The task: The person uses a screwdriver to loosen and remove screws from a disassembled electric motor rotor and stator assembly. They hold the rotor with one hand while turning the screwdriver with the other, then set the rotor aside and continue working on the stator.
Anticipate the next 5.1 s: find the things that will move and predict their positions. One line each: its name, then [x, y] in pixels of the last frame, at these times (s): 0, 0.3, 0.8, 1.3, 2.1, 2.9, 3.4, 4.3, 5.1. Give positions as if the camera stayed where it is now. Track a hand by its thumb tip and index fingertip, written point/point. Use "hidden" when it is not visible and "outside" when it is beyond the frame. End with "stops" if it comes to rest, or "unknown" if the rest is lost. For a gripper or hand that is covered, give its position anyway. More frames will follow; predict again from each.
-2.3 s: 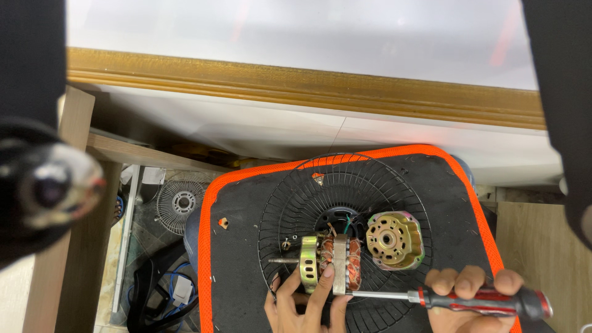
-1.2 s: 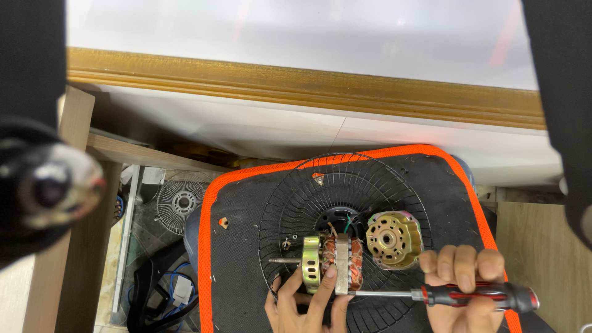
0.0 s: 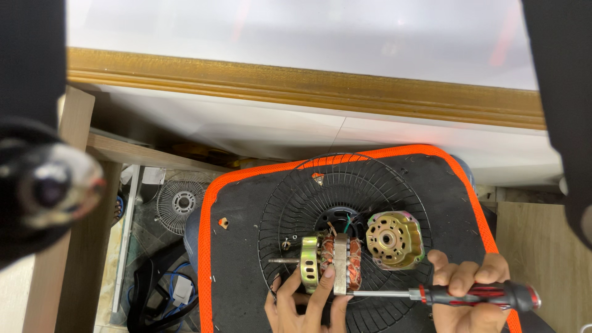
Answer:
red and black screwdriver: [448, 295] [438, 278] [447, 300] [440, 282] [439, 274] [437, 277] [434, 276] [434, 278] [429, 281]
left hand: [347, 298]/[329, 270] [347, 297]/[329, 271] [347, 299]/[329, 270] [347, 298]/[329, 270] [346, 298]/[329, 271] [346, 298]/[328, 271] [345, 297]/[326, 269] [345, 298]/[324, 271] [351, 291]/[313, 267]
right hand: [493, 307]/[479, 291] [524, 314]/[490, 243] [517, 299]/[482, 252] [529, 304]/[485, 226] [514, 282]/[489, 241] [499, 280]/[498, 247] [488, 283]/[502, 244] [482, 269]/[498, 239] [468, 282]/[500, 255]

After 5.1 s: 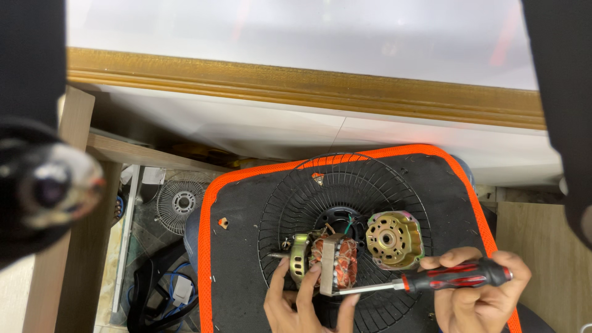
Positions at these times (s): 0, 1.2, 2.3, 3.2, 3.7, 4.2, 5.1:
red and black screwdriver: [427, 281] [422, 283] [458, 280] [454, 291] [393, 327] [393, 327] [429, 322]
motor rotor and stator assembly with copper windings: [323, 263] [321, 261] [327, 265] [339, 289] [330, 274] [333, 271] [335, 275]
black wire fan grille: [340, 231] [340, 231] [345, 231] [340, 229] [361, 224] [353, 223] [353, 223]
left hand: [350, 291]/[312, 267] [339, 286]/[306, 260] [346, 284]/[305, 255] [360, 296]/[340, 272] [345, 280]/[320, 268] [345, 284]/[318, 261] [348, 287]/[327, 264]
right hand: [465, 281]/[498, 255] [448, 285]/[491, 250] [504, 288]/[537, 262] [510, 303]/[527, 270] [492, 325]/[481, 311] [468, 320]/[456, 310] [521, 296]/[461, 305]

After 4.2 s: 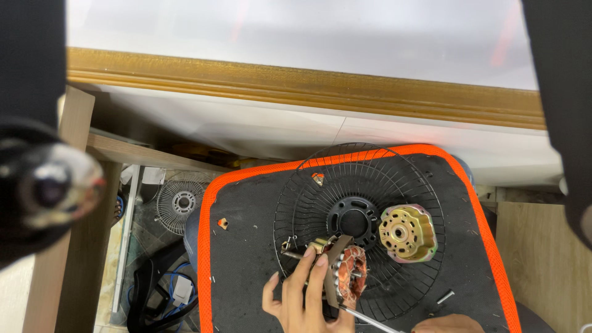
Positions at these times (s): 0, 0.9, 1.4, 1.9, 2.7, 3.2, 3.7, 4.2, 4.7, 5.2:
red and black screwdriver: [393, 329] [429, 325] [428, 318] [426, 322] [429, 309] [429, 308] [429, 310] [430, 317] [426, 324] [428, 316]
right hand: [469, 322]/[457, 312] [521, 298]/[462, 307] [506, 323]/[487, 314] [491, 326]/[475, 317] [503, 300]/[483, 260] [498, 311]/[480, 288] [501, 317]/[482, 293] [492, 323]/[473, 292] [501, 328]/[476, 313] [505, 321]/[474, 279]

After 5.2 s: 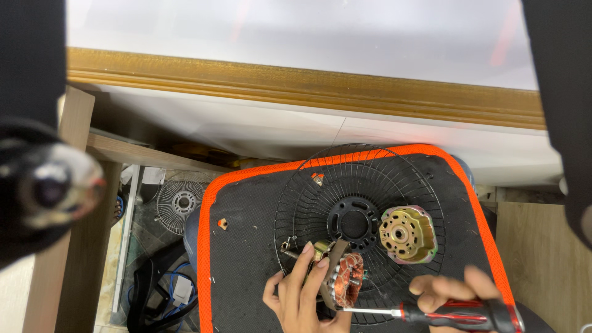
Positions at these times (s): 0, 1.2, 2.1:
right hand: [506, 320]/[476, 277] [505, 320]/[484, 279] [513, 322]/[492, 268]

